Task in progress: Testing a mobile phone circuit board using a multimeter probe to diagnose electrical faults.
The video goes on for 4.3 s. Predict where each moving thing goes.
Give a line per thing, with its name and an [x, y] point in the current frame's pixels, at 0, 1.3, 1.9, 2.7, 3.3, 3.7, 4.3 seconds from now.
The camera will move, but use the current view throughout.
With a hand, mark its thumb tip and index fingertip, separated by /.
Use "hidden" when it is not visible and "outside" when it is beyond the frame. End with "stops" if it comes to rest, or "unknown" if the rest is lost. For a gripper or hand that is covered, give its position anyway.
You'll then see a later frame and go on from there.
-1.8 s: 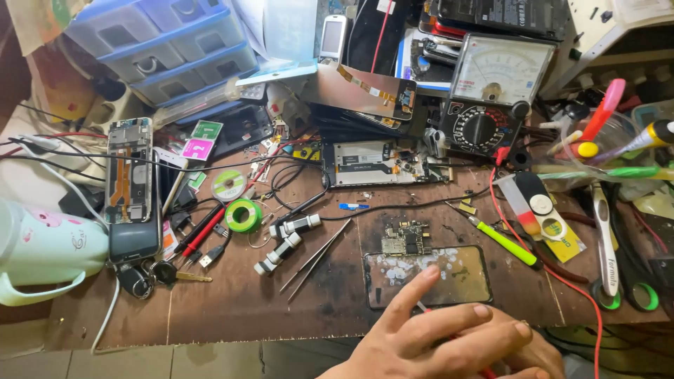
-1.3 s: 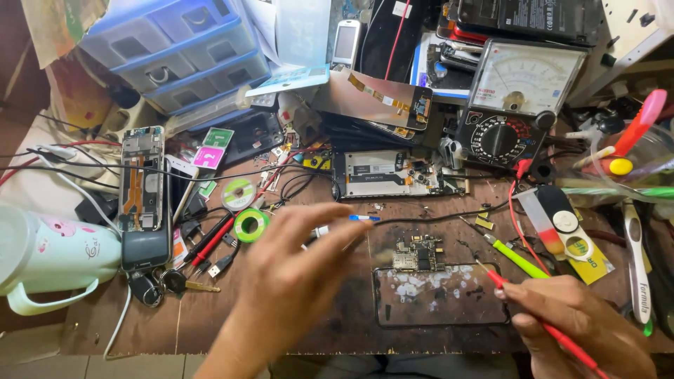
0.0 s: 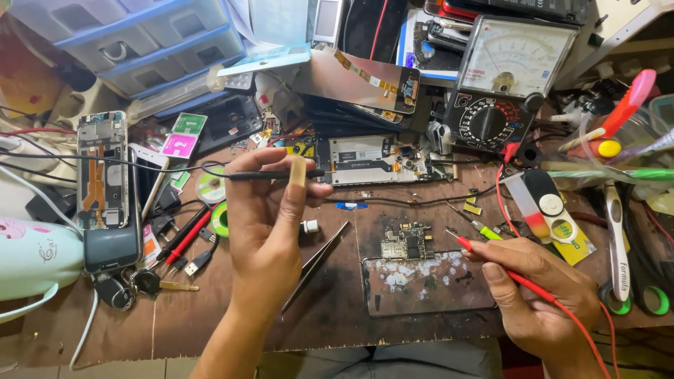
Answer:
red multimeter probe: [503, 270] [497, 271] [477, 263] [472, 263] [476, 255] [472, 244] [470, 246]
black multimeter probe: [274, 175] [319, 231] [354, 249] [358, 253] stops
left hand: [292, 181]/[281, 158] [329, 229]/[339, 226] [373, 248]/[374, 238] [375, 251]/[374, 245] stops
right hand: [488, 262]/[477, 248] [481, 266]/[470, 251] [456, 255]/[448, 244] [453, 257]/[444, 252] [457, 248]/[447, 244] [455, 239]/[443, 236] [449, 240]/[438, 236]

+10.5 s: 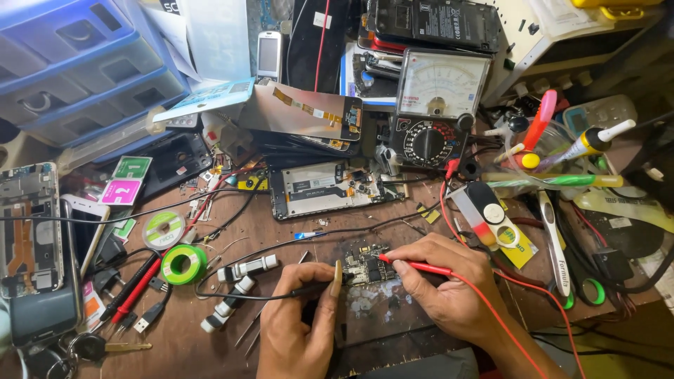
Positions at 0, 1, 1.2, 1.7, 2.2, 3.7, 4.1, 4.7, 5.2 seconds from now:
red multimeter probe: [415, 265] [415, 266] [417, 265] [435, 259] [426, 257] [407, 260] stops
right hand: [397, 261]/[387, 258] [397, 263]/[387, 259] [398, 263]/[388, 259] [414, 258]/[406, 256] [409, 254]/[401, 254] [389, 257]/[382, 258] stops

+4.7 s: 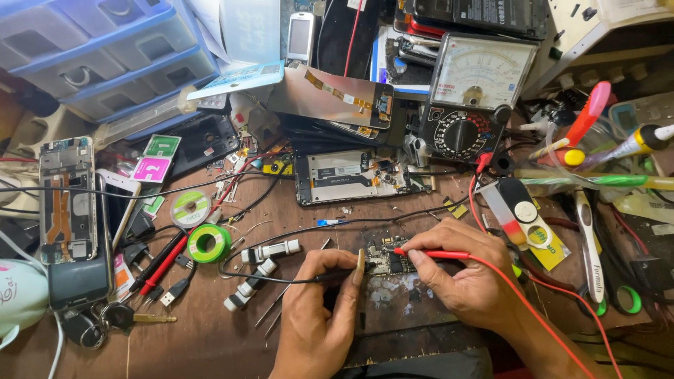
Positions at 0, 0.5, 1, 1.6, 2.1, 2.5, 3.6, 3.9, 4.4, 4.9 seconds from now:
red multimeter probe: [432, 254] [434, 254] [433, 254] [434, 254] [433, 254] [434, 255] [435, 255] [435, 255] [445, 255] [450, 254]
black multimeter probe: [340, 275] [340, 274] [341, 274] [340, 275] [340, 274] [341, 274] [341, 274] [341, 275] [325, 275] [332, 276]
left hand: [355, 272]/[356, 266] [355, 270]/[355, 267] [356, 272]/[355, 267] [355, 272]/[355, 267] [356, 271]/[356, 266] [355, 271]/[356, 266] [354, 273]/[354, 268] [354, 273]/[355, 267] [342, 268]/[338, 270] [347, 270]/[343, 271]
right hand: [413, 249]/[406, 251] [415, 249]/[408, 250] [414, 249]/[407, 250] [416, 250]/[408, 251] [413, 250]/[408, 252] [414, 250]/[407, 252] [415, 251]/[407, 252] [415, 250]/[407, 251] [423, 249]/[415, 252] [431, 248]/[424, 252]

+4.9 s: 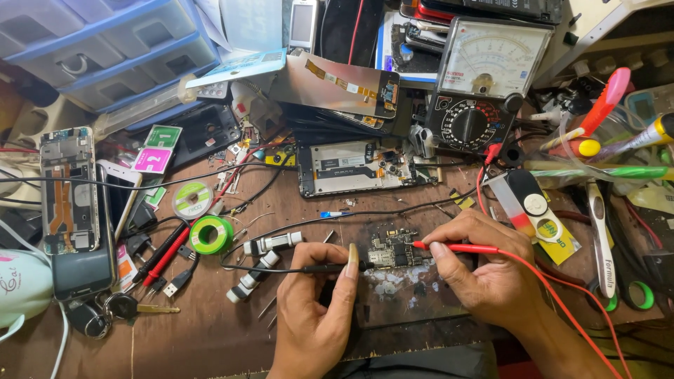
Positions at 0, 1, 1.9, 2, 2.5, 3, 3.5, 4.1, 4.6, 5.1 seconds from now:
red multimeter probe: [456, 247] [458, 247] [456, 248] [456, 248] [458, 254] [465, 253] [468, 253] [466, 258] [460, 261] [461, 260]
black multimeter probe: [335, 268] [339, 268] [343, 271] [343, 271] [351, 277] [349, 260] [352, 253] stops
left hand: [350, 263]/[346, 264] [353, 262]/[349, 262] [356, 268]/[353, 263] [358, 268]/[354, 264] [370, 271]/[365, 265] [363, 256]/[359, 250] [359, 252]/[363, 244] [362, 254]/[364, 244] [363, 255]/[366, 246] [367, 254]/[370, 245]
right hand: [437, 241]/[429, 245] [438, 241]/[429, 245] [435, 242]/[426, 246] [436, 242]/[426, 246] [437, 249]/[427, 253] [443, 246]/[435, 252] [451, 244]/[436, 253] [447, 248]/[436, 262] stops

